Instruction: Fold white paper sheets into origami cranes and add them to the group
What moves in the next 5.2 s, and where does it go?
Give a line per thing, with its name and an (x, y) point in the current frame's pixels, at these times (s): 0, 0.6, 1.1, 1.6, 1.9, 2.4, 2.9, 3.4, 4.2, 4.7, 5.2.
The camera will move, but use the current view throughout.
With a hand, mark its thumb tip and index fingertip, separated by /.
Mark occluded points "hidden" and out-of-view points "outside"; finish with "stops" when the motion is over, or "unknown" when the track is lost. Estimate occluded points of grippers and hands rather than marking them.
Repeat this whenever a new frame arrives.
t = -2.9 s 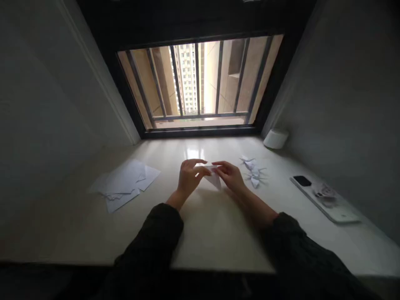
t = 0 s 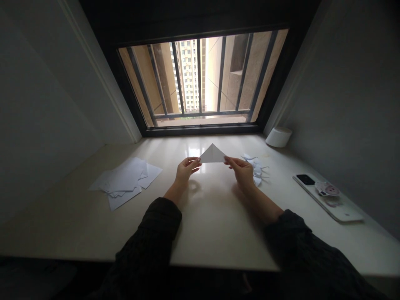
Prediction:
white paper sheet: (212, 155) (208, 161) (212, 164) (214, 166) (215, 167) (214, 168) (212, 171) (212, 170) (209, 166) (216, 166) (216, 166)
left hand: (200, 160)/(198, 159) (205, 161)/(203, 158) (209, 165)/(206, 156) (213, 166)/(209, 159) (213, 167)/(210, 159) (213, 167)/(212, 158) (212, 166)/(211, 160) (211, 166)/(210, 159) (205, 163)/(204, 160) (210, 165)/(209, 164) (209, 164)/(209, 165)
right hand: (227, 158)/(226, 159) (219, 163)/(219, 162) (217, 165)/(218, 157) (219, 165)/(218, 158) (219, 164)/(218, 158) (218, 166)/(216, 158) (217, 167)/(215, 160) (216, 168)/(216, 161) (218, 165)/(231, 149) (216, 166)/(213, 169) (214, 168)/(213, 169)

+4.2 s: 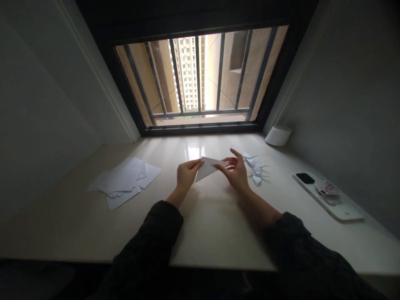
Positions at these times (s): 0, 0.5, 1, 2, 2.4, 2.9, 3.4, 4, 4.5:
white paper sheet: (208, 167) (215, 166) (215, 166) (210, 165) (209, 164) (213, 161) (212, 163) (213, 163) (210, 167)
left hand: (204, 163)/(202, 160) (208, 166)/(207, 164) (207, 165)/(208, 165) (202, 161)/(202, 163) (200, 161)/(201, 164) (214, 171)/(214, 172) (213, 173)/(213, 175) (212, 173)/(211, 175) (207, 172)/(202, 176)
right hand: (216, 165)/(230, 149) (214, 166)/(212, 169) (213, 168)/(212, 169) (212, 168)/(212, 174) (210, 170)/(215, 177) (215, 166)/(215, 172) (227, 157)/(227, 163) (231, 156)/(226, 163) (212, 173)/(214, 163)

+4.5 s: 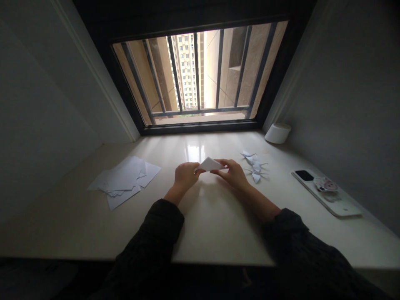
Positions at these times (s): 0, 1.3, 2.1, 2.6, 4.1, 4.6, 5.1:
white paper sheet: (209, 165) (209, 160) (206, 162) (204, 162) (207, 163) (208, 169) (208, 156)
left hand: (206, 170)/(201, 174) (191, 154)/(193, 157) (187, 155)/(190, 159) (186, 156)/(188, 160) (205, 162)/(205, 157) (202, 162)/(202, 162) (199, 161)/(195, 162)
right hand: (212, 171)/(214, 161) (209, 170)/(208, 174) (206, 172)/(206, 177) (205, 173)/(206, 178) (211, 166)/(211, 177) (214, 164)/(213, 172) (221, 160)/(220, 160)

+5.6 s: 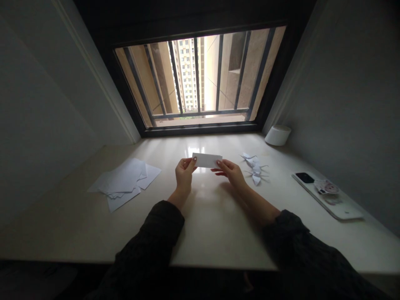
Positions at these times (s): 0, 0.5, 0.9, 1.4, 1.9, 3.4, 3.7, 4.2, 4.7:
white paper sheet: (207, 161) (208, 164) (207, 171) (209, 170) (208, 173) (211, 163) (211, 165) stops
left hand: (195, 158)/(193, 161) (198, 162)/(193, 159) (206, 165)/(207, 162) (206, 165)/(206, 161) (206, 168)/(206, 163) (212, 170)/(209, 171) (213, 172)/(212, 175) (210, 173)/(207, 176) (207, 172)/(202, 176)
right hand: (218, 162)/(215, 162) (219, 162)/(217, 165) (212, 168)/(211, 170) (216, 165)/(216, 159) (217, 164)/(216, 159) (214, 167)/(216, 173) (214, 167)/(215, 172) (221, 162)/(222, 167) (223, 160)/(220, 169)

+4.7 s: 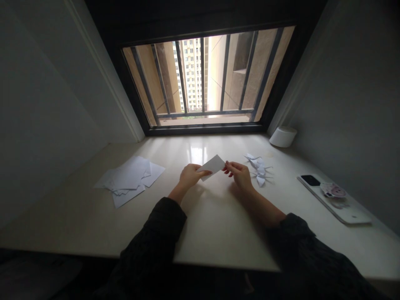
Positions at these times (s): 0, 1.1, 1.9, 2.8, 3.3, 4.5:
white paper sheet: (212, 167) (215, 159) (216, 161) (216, 163) (214, 164) (212, 171)
left hand: (211, 172)/(206, 176) (214, 166)/(214, 167) (190, 153)/(190, 154) (206, 160)/(205, 166) (205, 160)/(204, 167) (194, 155)/(215, 165)
right hand: (227, 160)/(224, 169) (216, 168)/(216, 174) (216, 171)/(217, 176) (219, 167)/(221, 157) (218, 168)/(219, 160) (219, 168)/(219, 168)

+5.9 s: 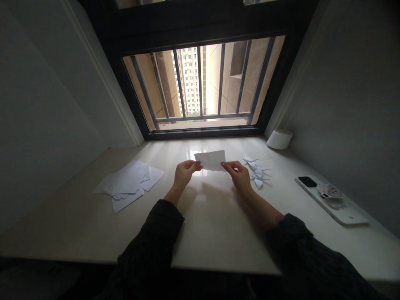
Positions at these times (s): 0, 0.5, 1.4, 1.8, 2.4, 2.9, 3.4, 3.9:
white paper sheet: (211, 161) (210, 161) (215, 161) (215, 163) (213, 171) (212, 175) (212, 175) (215, 172)
left hand: (201, 162)/(200, 165) (200, 163)/(200, 164) (206, 164)/(205, 161) (206, 165)/(207, 170) (210, 167)/(204, 156) (212, 169)/(211, 163) stops

